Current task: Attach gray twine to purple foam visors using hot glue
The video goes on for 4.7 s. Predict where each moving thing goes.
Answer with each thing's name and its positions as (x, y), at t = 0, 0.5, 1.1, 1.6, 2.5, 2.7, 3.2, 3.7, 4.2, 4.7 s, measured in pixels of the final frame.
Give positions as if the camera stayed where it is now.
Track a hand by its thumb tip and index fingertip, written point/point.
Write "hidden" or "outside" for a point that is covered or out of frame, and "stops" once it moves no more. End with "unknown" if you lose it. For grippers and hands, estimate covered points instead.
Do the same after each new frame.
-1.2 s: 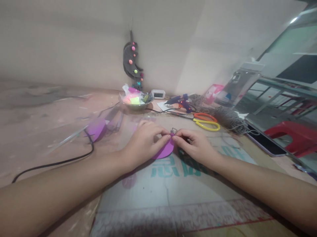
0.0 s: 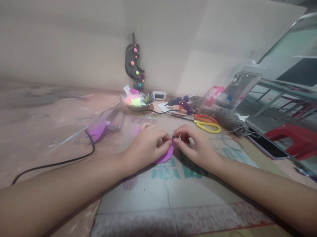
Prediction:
left hand: (170, 141)/(168, 146) (170, 139)/(167, 144) (170, 140)/(167, 145) (171, 139)/(169, 140) (170, 137)/(169, 136) (170, 137)/(169, 137) (170, 140)/(168, 141) (170, 140)/(168, 143) (168, 134)/(166, 138) (171, 137)/(173, 131)
right hand: (175, 141)/(174, 138) (178, 137)/(175, 129) (177, 136)/(171, 132) (173, 140)/(176, 146) (173, 143)/(174, 148) (174, 144)/(175, 148) (173, 142)/(174, 146) (175, 138)/(174, 143) (175, 138)/(177, 144) (174, 140)/(177, 147)

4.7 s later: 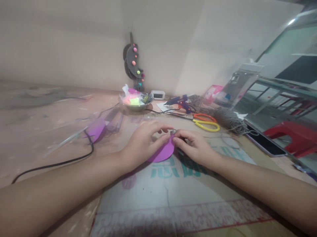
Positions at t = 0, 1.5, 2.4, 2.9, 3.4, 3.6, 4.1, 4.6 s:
purple foam crescent with twine loop: (164, 153) (164, 163) (164, 164) (163, 166) (163, 166) (164, 163) (164, 162) (167, 179)
left hand: (170, 136)/(172, 130) (168, 135)/(169, 133) (168, 136)/(169, 132) (170, 136)/(169, 135) (169, 136)/(169, 137) (166, 132)/(171, 131) (168, 135)/(168, 137) (163, 128)/(166, 127)
right hand: (173, 139)/(175, 146) (173, 137)/(178, 146) (173, 137)/(176, 146) (172, 138)/(175, 147) (172, 139)/(174, 147) (173, 137)/(177, 146) (173, 138)/(176, 146) (175, 133)/(180, 143)

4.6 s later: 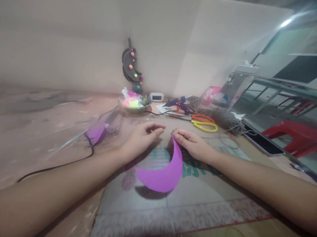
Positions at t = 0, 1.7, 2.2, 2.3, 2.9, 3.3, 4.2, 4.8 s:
purple foam crescent with twine loop: (166, 179) (197, 151) (197, 153) (199, 156) (199, 156) (202, 158) stops
scissors with orange and yellow handles: (194, 120) (202, 117) (197, 122) (196, 123) (189, 130) stops
left hand: (162, 129)/(164, 128) (168, 133)/(163, 139) (170, 131)/(162, 137) (170, 131)/(163, 136) (169, 136)/(165, 135) (170, 137)/(166, 138) (169, 138)/(165, 143) (171, 138)/(164, 143)
right hand: (173, 134)/(178, 144) (200, 123)/(198, 114) unknown

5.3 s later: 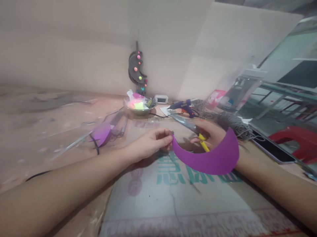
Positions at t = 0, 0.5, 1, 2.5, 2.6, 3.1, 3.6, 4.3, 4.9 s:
purple foam crescent with twine loop: (212, 163) (213, 173) (211, 170) (170, 169) (170, 169) (171, 173) (174, 171) (175, 175) (174, 172)
scissors with orange and yellow handles: (197, 131) (198, 127) (195, 124) (202, 126) stops
left hand: (180, 138)/(171, 144) (181, 141)/(172, 145) (181, 141)/(172, 142) (178, 140)/(171, 146) (178, 140)/(170, 146) (179, 142)/(171, 146) (177, 138)/(173, 139) (177, 136)/(171, 139) (172, 128)/(174, 134)

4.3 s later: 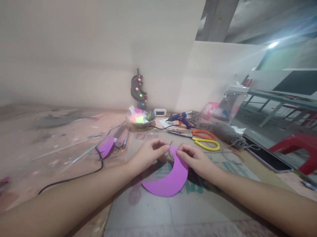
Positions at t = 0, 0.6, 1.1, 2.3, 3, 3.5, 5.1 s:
purple foam crescent with twine loop: (171, 184) (170, 182) (170, 183) (172, 183) (171, 182) (175, 188) (195, 161)
scissors with orange and yellow handles: (195, 137) (195, 137) (195, 137) (195, 137) (195, 137) (195, 137) (202, 129)
left hand: (172, 147)/(168, 149) (167, 140)/(171, 145) (170, 148)/(171, 144) (169, 147)/(170, 147) (170, 148)/(170, 146) (172, 151)/(172, 146) (170, 144)/(165, 148)
right hand: (175, 151)/(181, 159) (174, 151)/(180, 160) (174, 151)/(180, 160) (175, 149)/(181, 159) (176, 149)/(181, 159) (176, 148)/(182, 159) (196, 135)/(195, 125)

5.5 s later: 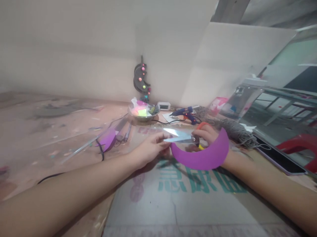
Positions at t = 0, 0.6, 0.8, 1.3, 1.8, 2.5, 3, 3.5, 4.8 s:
purple foam crescent with twine loop: (204, 159) (205, 164) (207, 162) (208, 168) (208, 173) (209, 176) (209, 173) (207, 172) (210, 175)
scissors with orange and yellow handles: (205, 131) (197, 139) (197, 139) (197, 139) (197, 140) (197, 141) (199, 138) (198, 137) (196, 140)
left hand: (178, 141)/(171, 144) (176, 145)/(171, 146) (177, 145)/(172, 147) (178, 145)/(173, 147) (180, 146)/(173, 149) stops

